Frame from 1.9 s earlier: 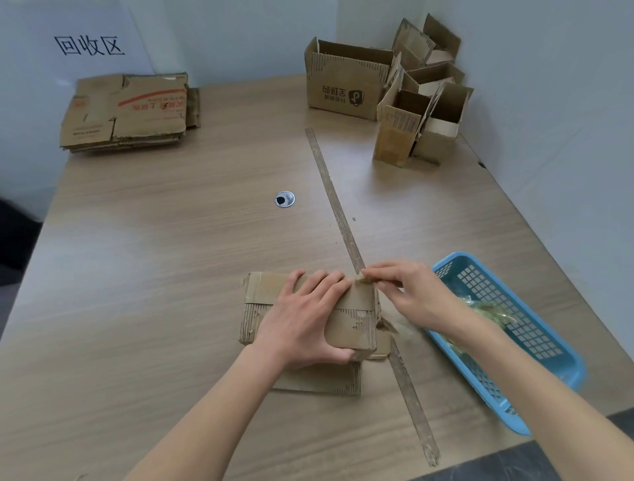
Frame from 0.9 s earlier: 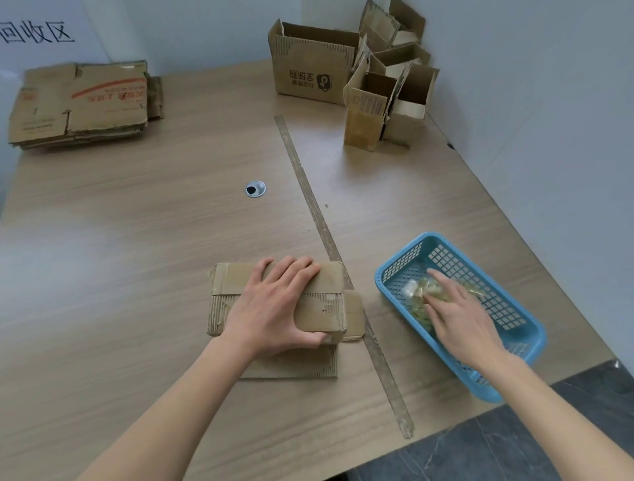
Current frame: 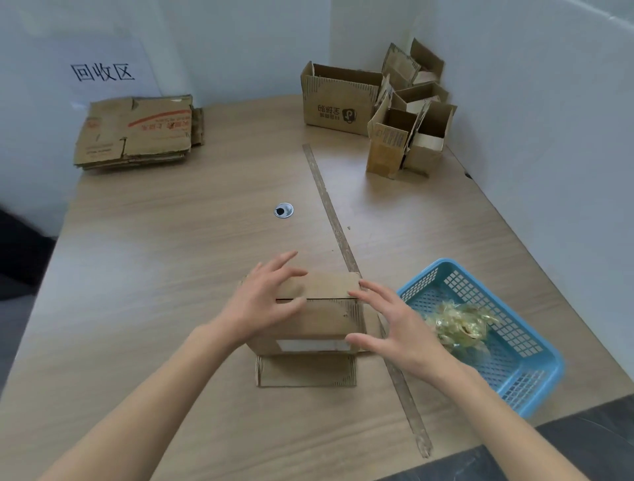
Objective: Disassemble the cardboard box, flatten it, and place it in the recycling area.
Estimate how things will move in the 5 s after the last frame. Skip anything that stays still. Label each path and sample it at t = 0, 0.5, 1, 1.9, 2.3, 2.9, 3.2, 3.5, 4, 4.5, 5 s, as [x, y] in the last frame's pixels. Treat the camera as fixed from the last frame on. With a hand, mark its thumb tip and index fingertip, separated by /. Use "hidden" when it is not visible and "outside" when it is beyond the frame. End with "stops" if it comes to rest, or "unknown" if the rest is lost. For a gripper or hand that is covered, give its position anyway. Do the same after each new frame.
brown cardboard box with barcode: [307, 325] [303, 330] [301, 323] [298, 309] [313, 311] [269, 336] [269, 335] [270, 335] [271, 334] [273, 336] [258, 334]
left hand: [304, 300]/[306, 272] [278, 324]/[250, 283] [234, 307]/[214, 266] [268, 340]/[242, 306] [296, 340]/[275, 306] [220, 347]/[194, 332] [249, 341]/[236, 316] [263, 340]/[246, 314] [265, 339]/[250, 304] [230, 363]/[196, 345] [213, 374]/[175, 349]
right hand: [346, 336]/[348, 289] [327, 356]/[349, 345] [355, 290]/[379, 245] [360, 324]/[349, 294] [344, 313]/[374, 284] [283, 341]/[294, 305] [284, 332]/[296, 311] [288, 336]/[285, 301] [287, 336]/[287, 300] [316, 347]/[354, 313] [311, 345]/[343, 306]

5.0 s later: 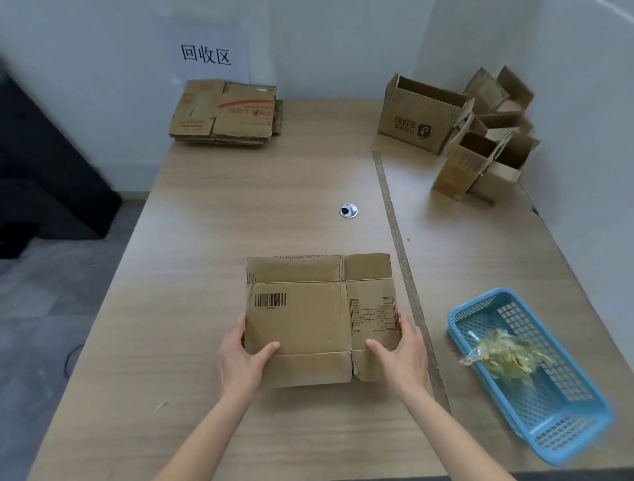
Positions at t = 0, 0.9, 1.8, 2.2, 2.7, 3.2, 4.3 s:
brown cardboard box with barcode: [321, 319] outside outside outside [131, 1] [201, 58] [230, 120]
right hand: [368, 341]/[402, 311] outside outside outside outside [180, 24]/[217, 3] [236, 99]/[256, 94]

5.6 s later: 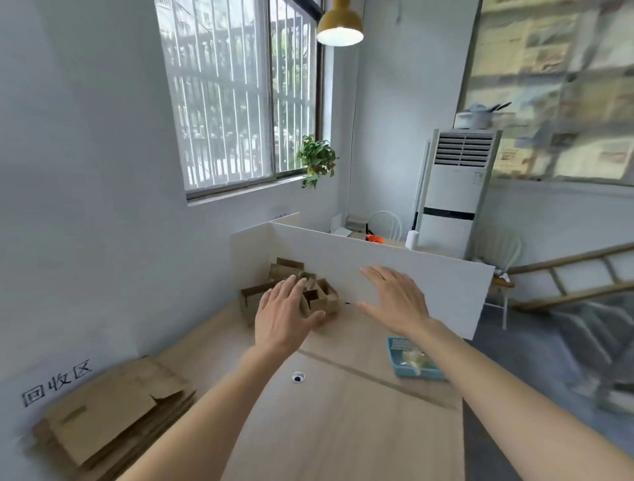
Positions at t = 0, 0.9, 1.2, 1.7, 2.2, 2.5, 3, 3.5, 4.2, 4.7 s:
small cardboard box with white shipping label: [314, 300] [314, 300] [314, 300] [314, 300] [314, 300] [314, 300] [315, 303] [323, 299] [349, 322] [380, 374]
left hand: [323, 306]/[303, 272] [440, 309]/[416, 283] [408, 288]/[386, 271] [359, 297]/[338, 285] [337, 305]/[321, 297] [333, 308]/[314, 300] [328, 313]/[314, 305] [331, 310]/[313, 298] [364, 334]/[334, 327] [368, 378]/[344, 395]
right hand: [357, 300]/[365, 264] [468, 298]/[464, 273] [435, 279]/[430, 259] [381, 283]/[375, 268] [348, 298]/[341, 288] [343, 307]/[336, 298] [344, 310]/[337, 302] [342, 308]/[334, 290] [363, 321]/[356, 305] [388, 361]/[377, 351]

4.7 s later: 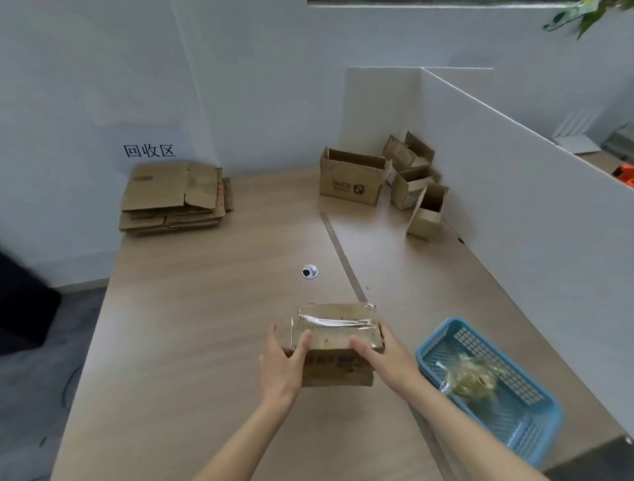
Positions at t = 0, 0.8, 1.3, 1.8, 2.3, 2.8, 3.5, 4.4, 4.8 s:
small cardboard box with white shipping label: [336, 343] [341, 366] [344, 366] [344, 369] [345, 371] [347, 372] [346, 371] [349, 384] [353, 365]
torn scrap of clear tape: hidden hidden hidden hidden [358, 354] [363, 356] [359, 355] [377, 347] [391, 364]
left hand: [308, 332]/[274, 322] [354, 375]/[326, 328] [353, 377]/[326, 331] [354, 385]/[333, 333] [355, 387]/[334, 337] [356, 389]/[336, 338] [355, 390]/[336, 338] [354, 402]/[344, 345] [331, 375]/[337, 335]
right hand: [349, 339]/[362, 314] [359, 370]/[364, 353] [377, 377]/[379, 380] [384, 364]/[386, 366] [378, 382]/[375, 355] [381, 348]/[385, 351] [384, 349]/[367, 350] [367, 336]/[372, 337] [377, 369]/[371, 362]

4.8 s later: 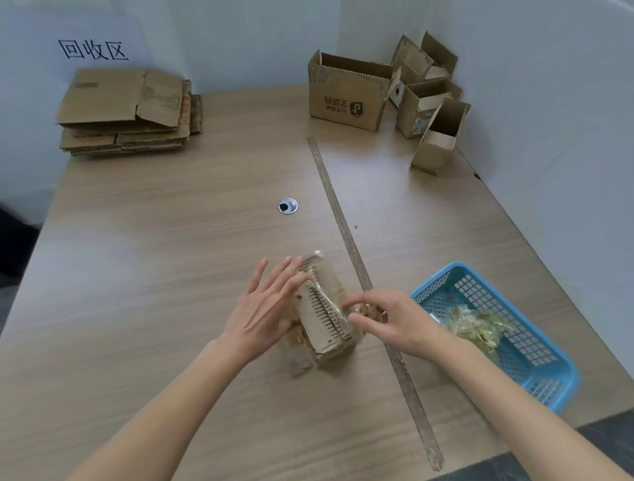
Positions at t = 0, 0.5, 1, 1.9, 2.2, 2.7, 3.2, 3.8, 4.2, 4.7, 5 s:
small cardboard box with white shipping label: [321, 312] [321, 305] [323, 304] [343, 310] [357, 319] [357, 319] [356, 313] [361, 310] [358, 308] stops
torn scrap of clear tape: [371, 312] [354, 322] [352, 329] [422, 305] hidden hidden hidden hidden hidden hidden hidden
crumpled yellowish tape strip: hidden [330, 259] [330, 259] [330, 259] [382, 287] [383, 285] [386, 285] [397, 292] [410, 291] [390, 286] [389, 288]
left hand: [296, 322]/[305, 276] [335, 329]/[309, 279] [344, 330]/[312, 273] [340, 345]/[333, 281] [352, 352]/[357, 286] [351, 351]/[355, 288] [382, 352]/[358, 280] [345, 338]/[359, 277] [341, 331]/[363, 274] [358, 337]/[364, 278] [362, 334]/[363, 278]
right hand: [350, 317]/[345, 309] [354, 318]/[352, 321] [360, 316]/[354, 320] [421, 283]/[414, 281] [383, 282]/[382, 280] [364, 328]/[368, 289] [376, 301]/[382, 281] [408, 284]/[413, 289] [443, 264]/[442, 245] [402, 327]/[396, 319] [396, 320]/[398, 322]

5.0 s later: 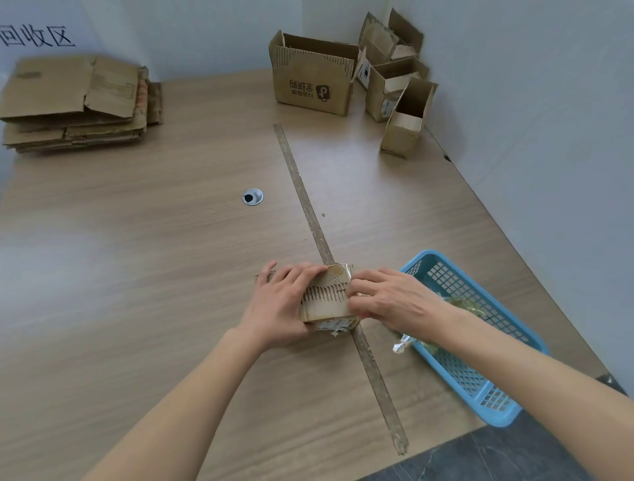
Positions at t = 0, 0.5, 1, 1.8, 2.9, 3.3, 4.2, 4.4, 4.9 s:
small cardboard box with white shipping label: [315, 297] [319, 297] [320, 296] [321, 298] [323, 302] stops
crumpled yellowish tape strip: [350, 276] [365, 288] [365, 288] [365, 288] [353, 264] [365, 238] [432, 339] [429, 339] [419, 349]
left hand: [321, 325]/[323, 267] [319, 326]/[323, 268] [319, 326]/[323, 268] [319, 328]/[323, 271] [323, 332]/[330, 274] stops
right hand: [356, 308]/[358, 310] [380, 328]/[378, 297] [349, 321]/[364, 313] [363, 323]/[364, 332] [368, 274]/[367, 273] [375, 236]/[374, 233] [444, 332]/[443, 325] [434, 327]/[441, 322] [409, 297]/[417, 273]

